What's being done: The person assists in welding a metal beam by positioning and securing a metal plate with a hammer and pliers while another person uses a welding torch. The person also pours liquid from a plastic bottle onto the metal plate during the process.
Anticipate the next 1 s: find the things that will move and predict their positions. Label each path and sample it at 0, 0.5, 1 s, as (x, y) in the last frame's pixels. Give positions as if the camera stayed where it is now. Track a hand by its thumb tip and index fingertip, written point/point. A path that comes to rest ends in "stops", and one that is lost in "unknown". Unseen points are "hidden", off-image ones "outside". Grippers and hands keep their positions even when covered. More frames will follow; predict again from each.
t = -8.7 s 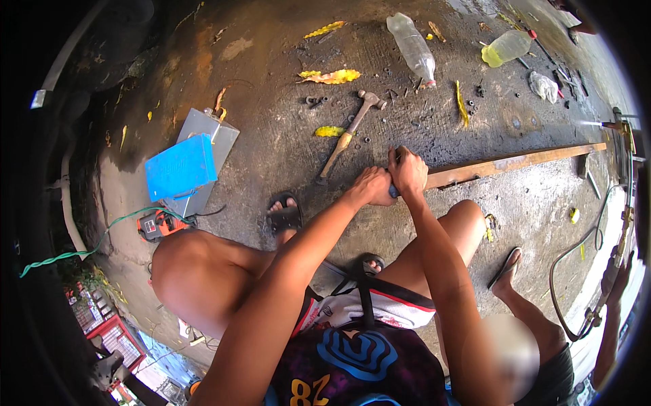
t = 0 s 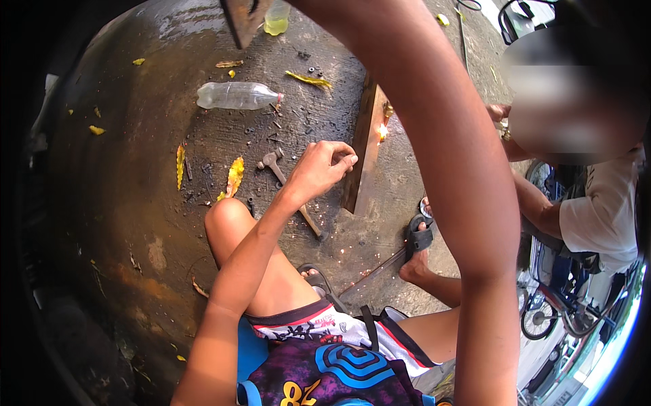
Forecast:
left hand: (349, 158)/(344, 155) (389, 218)/(385, 203) (397, 262)/(388, 235)

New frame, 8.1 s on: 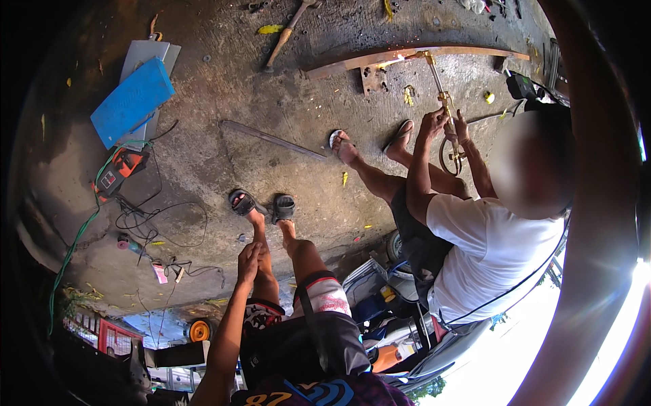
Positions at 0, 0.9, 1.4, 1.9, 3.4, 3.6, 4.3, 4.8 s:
left hand: (258, 244)/(261, 245) (259, 240)/(262, 242) (261, 223)/(263, 223) (276, 141)/(274, 138) (346, 124)/(342, 118) (321, 116)/(315, 112) (261, 84)/(261, 79) (281, 57)/(281, 46)

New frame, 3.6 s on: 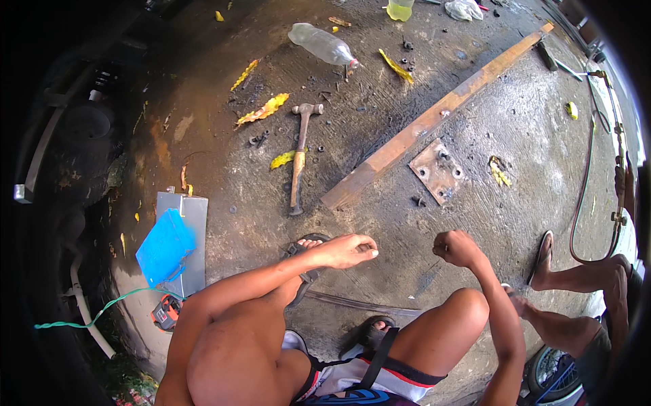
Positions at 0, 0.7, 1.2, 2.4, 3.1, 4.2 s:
long rusty steel beam: (440, 111) (440, 111) (440, 111) (458, 101) (456, 104) (447, 111)
left hand: (378, 259)/(376, 254) (295, 231)/(296, 225) (300, 191)/(299, 176) (337, 197)/(341, 197) (340, 175)/(341, 197) (331, 169)/(337, 195)
right hand: (439, 253)/(438, 249) (332, 249)/(335, 246) (366, 226)/(369, 231) (377, 212)/(373, 217) (385, 211)/(379, 223) (378, 202)/(374, 217)

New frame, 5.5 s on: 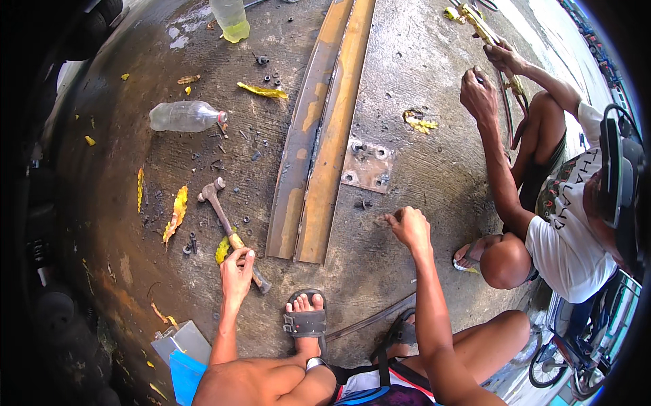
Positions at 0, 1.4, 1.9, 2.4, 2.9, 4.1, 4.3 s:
left hand: (251, 251)/(247, 250) (569, 334)/(554, 336) (620, 194)/(612, 197) (589, 204)/(588, 211) unknown
right hand: (387, 217)/(395, 219) (616, 313)/(612, 309) (609, 259)/(607, 263) (590, 61)/(587, 64) unknown

